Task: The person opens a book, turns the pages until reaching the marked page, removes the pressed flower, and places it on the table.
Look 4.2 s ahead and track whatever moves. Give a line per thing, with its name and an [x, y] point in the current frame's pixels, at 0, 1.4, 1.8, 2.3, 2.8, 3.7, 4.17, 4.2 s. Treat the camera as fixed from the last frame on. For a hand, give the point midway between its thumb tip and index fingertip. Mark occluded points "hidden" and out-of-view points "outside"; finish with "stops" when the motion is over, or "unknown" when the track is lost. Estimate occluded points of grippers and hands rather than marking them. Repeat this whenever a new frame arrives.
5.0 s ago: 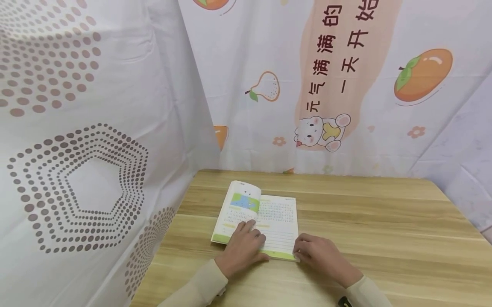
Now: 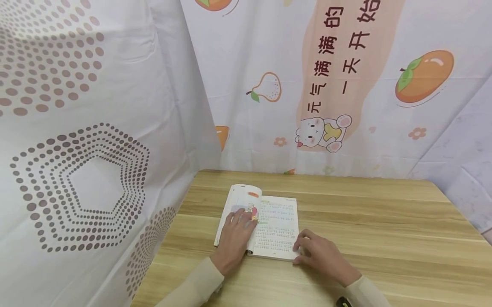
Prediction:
left hand: [248, 228] [257, 222] [253, 224] [251, 228] [251, 239] [261, 248] [254, 230] [254, 228]
right hand: [293, 260] [297, 254] [294, 260] [293, 261] [294, 262] [296, 250] stops

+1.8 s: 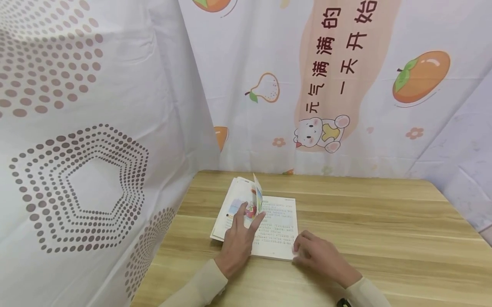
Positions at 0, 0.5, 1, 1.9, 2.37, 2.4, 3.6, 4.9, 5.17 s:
left hand: [253, 224] [251, 228] [250, 239] [261, 248] [253, 230] [253, 228] [248, 237] [260, 249] [258, 241]
right hand: [294, 259] [292, 261] [293, 261] [295, 250] [295, 247] [295, 248] [292, 258] [297, 247] [297, 248]

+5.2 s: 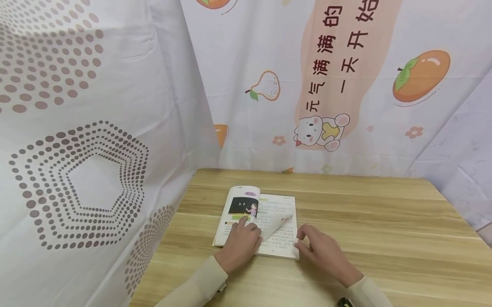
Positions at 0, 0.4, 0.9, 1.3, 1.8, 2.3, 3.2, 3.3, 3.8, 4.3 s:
left hand: [258, 239] [249, 227] [253, 230] [256, 231] [255, 238] [260, 248] [244, 215] [244, 215] [251, 234] [263, 249]
right hand: [297, 246] [292, 251] [290, 255] [292, 256] [295, 251] [295, 243] [289, 258] [289, 258] [292, 256] [293, 251]

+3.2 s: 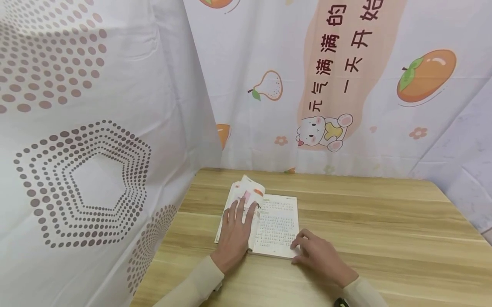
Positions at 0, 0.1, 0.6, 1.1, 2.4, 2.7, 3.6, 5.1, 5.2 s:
left hand: [245, 215] [246, 215] [252, 234] [264, 249] [251, 215] [248, 219] [258, 240] stops
right hand: [291, 258] [291, 259] [294, 257] [295, 251] [292, 255] [294, 257] [294, 253] [293, 238] [292, 236]

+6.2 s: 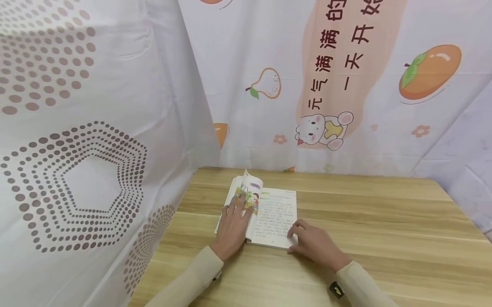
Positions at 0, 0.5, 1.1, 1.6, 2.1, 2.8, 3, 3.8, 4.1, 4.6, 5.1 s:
left hand: [245, 214] [247, 220] [262, 237] [261, 232] [253, 211] [246, 213] [244, 218] [261, 238] [261, 240] [254, 216] [249, 214]
right hand: [287, 247] [289, 248] [293, 245] [292, 233] [291, 246] [290, 249] [290, 248] [294, 244] [292, 239] [291, 242] [291, 250]

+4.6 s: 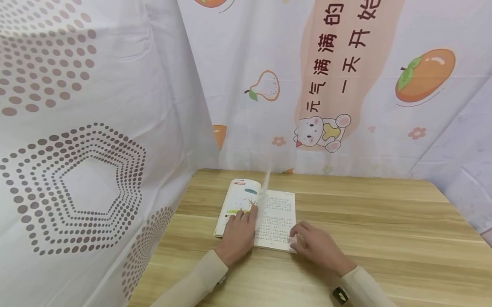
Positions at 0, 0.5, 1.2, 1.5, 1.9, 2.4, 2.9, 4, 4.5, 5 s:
left hand: [253, 218] [248, 215] [254, 231] [262, 238] [261, 234] [253, 216] [247, 216] [254, 229] [259, 236] [252, 212]

